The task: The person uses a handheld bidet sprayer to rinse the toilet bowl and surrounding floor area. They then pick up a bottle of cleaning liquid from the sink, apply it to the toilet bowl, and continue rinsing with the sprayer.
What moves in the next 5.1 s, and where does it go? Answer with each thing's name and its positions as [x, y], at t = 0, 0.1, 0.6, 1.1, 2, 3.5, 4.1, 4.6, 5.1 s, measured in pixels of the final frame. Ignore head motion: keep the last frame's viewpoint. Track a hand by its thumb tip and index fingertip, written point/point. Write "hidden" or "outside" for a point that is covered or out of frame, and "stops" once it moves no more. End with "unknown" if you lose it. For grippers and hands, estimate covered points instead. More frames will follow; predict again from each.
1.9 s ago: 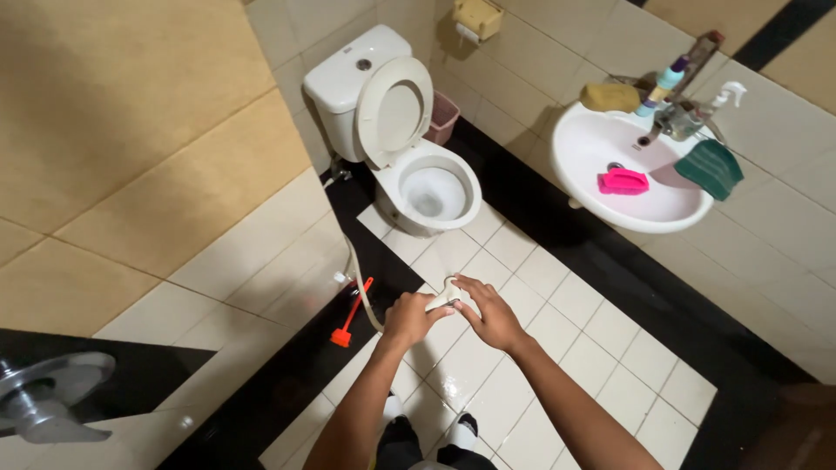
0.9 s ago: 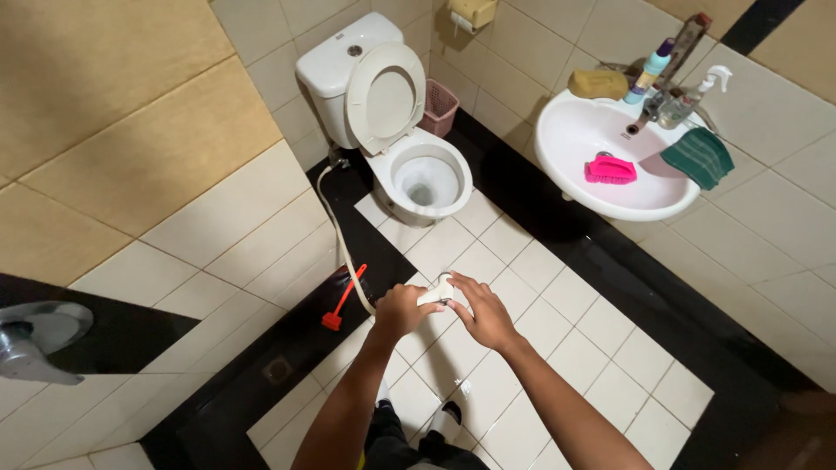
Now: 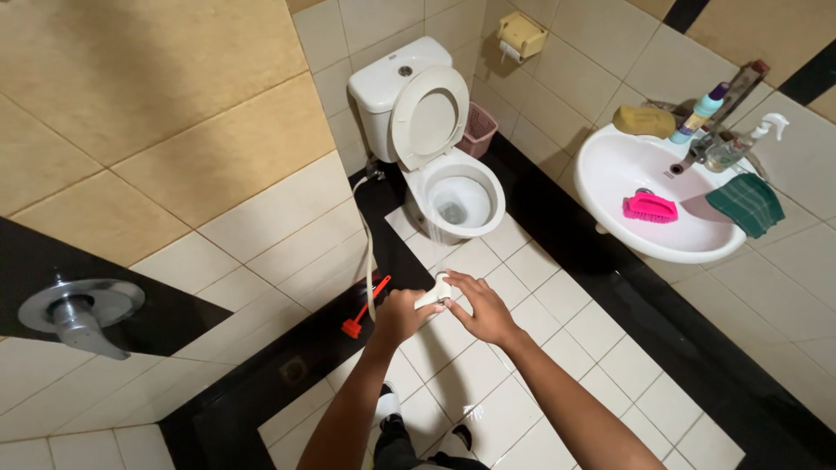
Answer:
white handheld bidet sprayer: [438, 291] [439, 289] [464, 288] [482, 299] [443, 291] [388, 204] [383, 168] [421, 149] [485, 118]
left hand: [444, 308]/[427, 306] [446, 306]/[429, 304] [466, 307]/[450, 297] [483, 319]/[467, 301] [449, 308]/[428, 306] [394, 220]/[384, 207] [389, 185]/[377, 174] [426, 167]/[416, 157] [491, 131]/[475, 128]
right hand: [447, 303]/[445, 280] [449, 302]/[447, 278] [469, 304]/[475, 278] [485, 314]/[492, 290] [450, 304]/[451, 278] [393, 214]/[390, 184] [388, 177]/[383, 147] [425, 155]/[424, 128] [494, 124]/[491, 101]

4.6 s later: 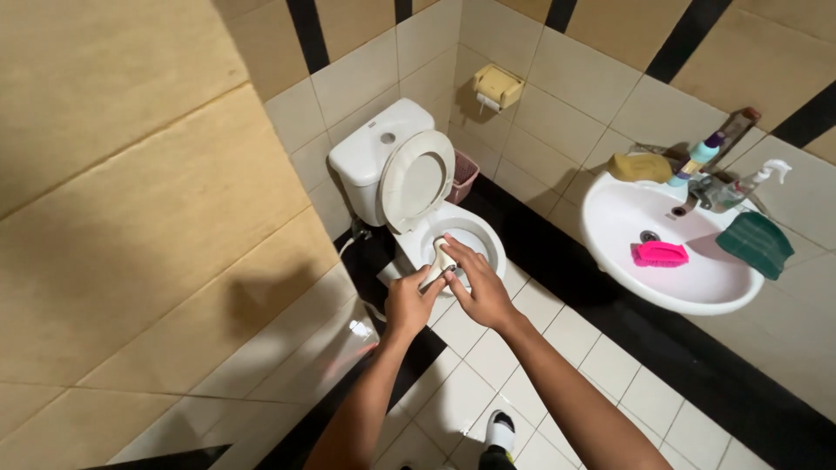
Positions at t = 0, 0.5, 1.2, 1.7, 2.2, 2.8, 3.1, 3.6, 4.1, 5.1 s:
white handheld bidet sprayer: [439, 264] [502, 217] [485, 229] [462, 264] [466, 320] [446, 388] [462, 401] [507, 416] [528, 432] [570, 439]
left hand: [446, 280]/[430, 266] [510, 229]/[489, 224] [495, 244]/[482, 250] [471, 281]/[460, 273] [478, 335]/[466, 336] [460, 403]/[441, 413] [473, 421]/[449, 427] [517, 440]/[494, 427] [537, 457]/[514, 446] [584, 463]/[551, 453]
right hand: [448, 275]/[442, 245] [516, 225]/[508, 200] [500, 240]/[489, 209] [477, 275]/[466, 244] [478, 336]/[468, 306] [458, 404]/[450, 370] [473, 419]/[467, 385] [517, 436]/[515, 401] [539, 454]/[540, 420] [588, 461]/[584, 427]

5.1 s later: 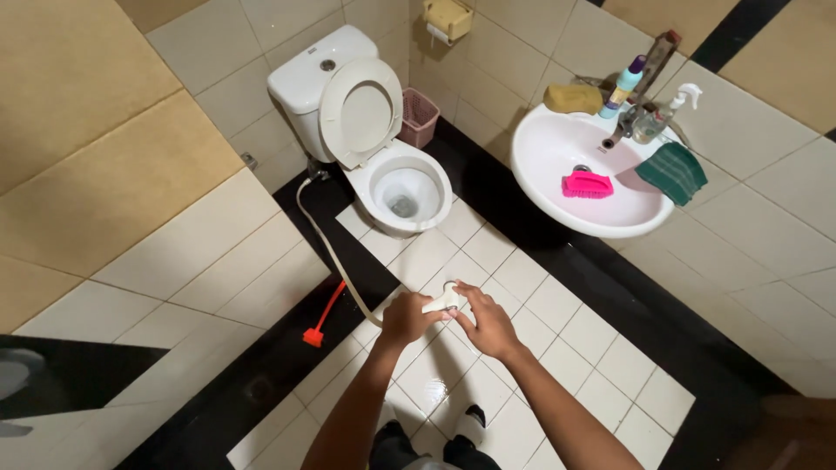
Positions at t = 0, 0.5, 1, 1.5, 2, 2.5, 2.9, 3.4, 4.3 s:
white handheld bidet sprayer: [444, 299] [454, 310] [433, 317] [385, 301] [362, 285] [377, 276] [376, 274] [358, 275] [379, 280]
left hand: [452, 317]/[432, 315] [460, 330]/[437, 309] [439, 336]/[418, 325] [394, 318]/[376, 319] [372, 303]/[353, 305] [385, 293]/[368, 291] [384, 290]/[371, 290] [368, 291]/[352, 293] [386, 296]/[376, 294]
right hand: [452, 312]/[455, 288] [465, 324]/[465, 297] [444, 329]/[443, 301] [395, 312]/[392, 285] [371, 296]/[368, 270] [383, 286]/[384, 260] [384, 284]/[382, 258] [367, 284]/[362, 257] [387, 291]/[385, 265]

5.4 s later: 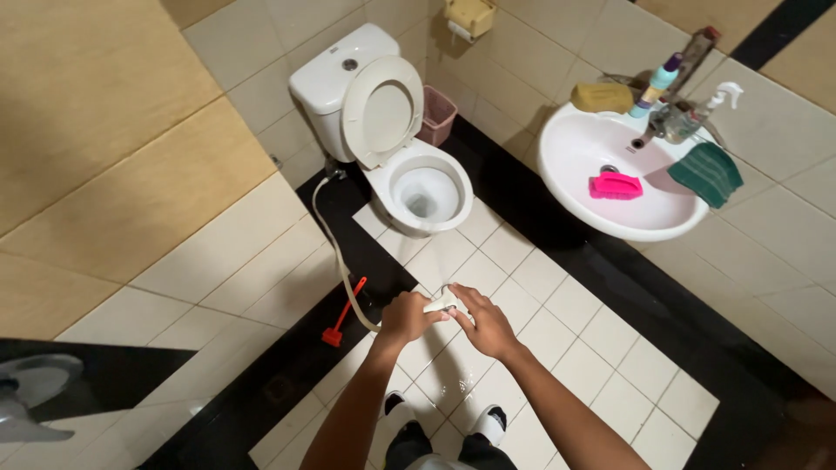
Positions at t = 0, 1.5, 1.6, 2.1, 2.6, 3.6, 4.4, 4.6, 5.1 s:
white handheld bidet sprayer: [441, 302] [382, 281] [379, 280] [381, 273] [411, 269] [481, 202] [459, 139] [438, 129] [379, 101]
left hand: [449, 319]/[427, 314] [397, 295]/[386, 291] [394, 293]/[382, 292] [397, 288]/[379, 272] [424, 285]/[407, 270] [487, 214]/[466, 214] [465, 152]/[450, 171] [445, 150]/[431, 154] [393, 127]/[385, 129]
right hand: [452, 312]/[451, 287] [396, 289]/[390, 261] [393, 288]/[387, 260] [395, 283]/[390, 253] [424, 280]/[421, 251] [490, 211]/[479, 187] [467, 157]/[451, 128] [447, 148]/[433, 122] [394, 117]/[374, 93]

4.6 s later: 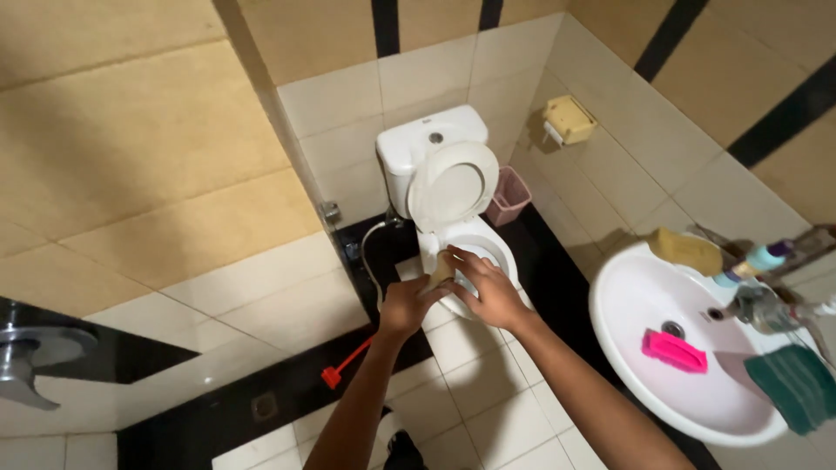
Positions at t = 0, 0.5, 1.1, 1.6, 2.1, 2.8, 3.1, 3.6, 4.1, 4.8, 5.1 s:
white handheld bidet sprayer: [441, 270] [409, 230] [398, 207] [386, 186] [372, 174] [361, 174] [361, 172] [360, 179] [374, 187] stops
left hand: [447, 290]/[437, 284] [409, 242]/[403, 239] [394, 210]/[384, 218] [382, 182]/[376, 173] [384, 175]/[362, 154] [381, 178]/[358, 157] [382, 178]/[360, 158] [375, 183]/[358, 169] [396, 178]/[373, 154] [491, 174]/[473, 138] [529, 180]/[518, 140]
right hand: [451, 288]/[446, 255] [410, 235]/[400, 205] [400, 199]/[381, 177] [391, 170]/[382, 162] [379, 158]/[372, 148] [370, 158]/[361, 155] [369, 156]/[359, 153] [374, 169]/[354, 152] [405, 171]/[395, 141] [506, 172]/[515, 140] [551, 187]/[571, 154]

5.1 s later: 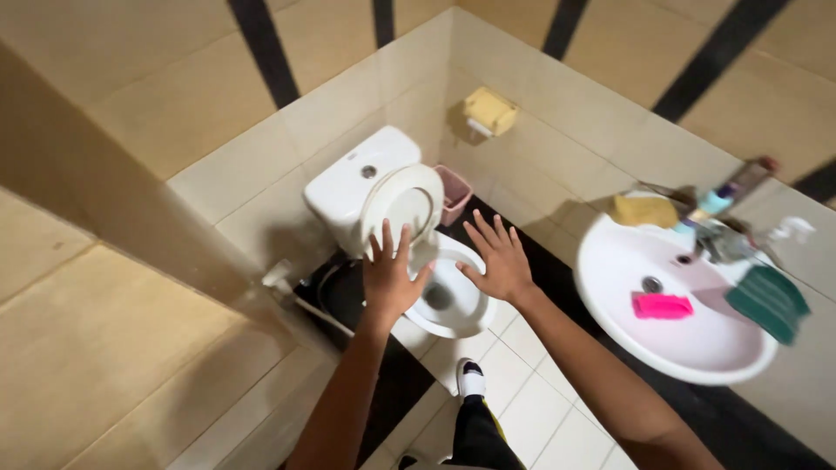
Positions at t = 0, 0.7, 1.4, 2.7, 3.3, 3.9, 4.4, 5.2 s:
clear spray bottle with white trigger: [747, 245] [747, 245] [747, 245] [747, 245] [747, 245] [719, 253] [727, 257] [677, 296]
left hand: [432, 268]/[405, 226] [568, 290]/[556, 242] [688, 328]/[677, 280] [677, 346]/[674, 297] [702, 304]/[700, 262] [743, 271]/[751, 231] [749, 267]/[760, 229] [699, 290]/[704, 271]
right hand: [459, 266]/[469, 222] [628, 309]/[650, 268] [753, 349]/[789, 318] [788, 381]/[833, 350] [772, 303]/[811, 278] [755, 244]/[768, 225] [767, 244]/[769, 236] [708, 295]/[715, 270]

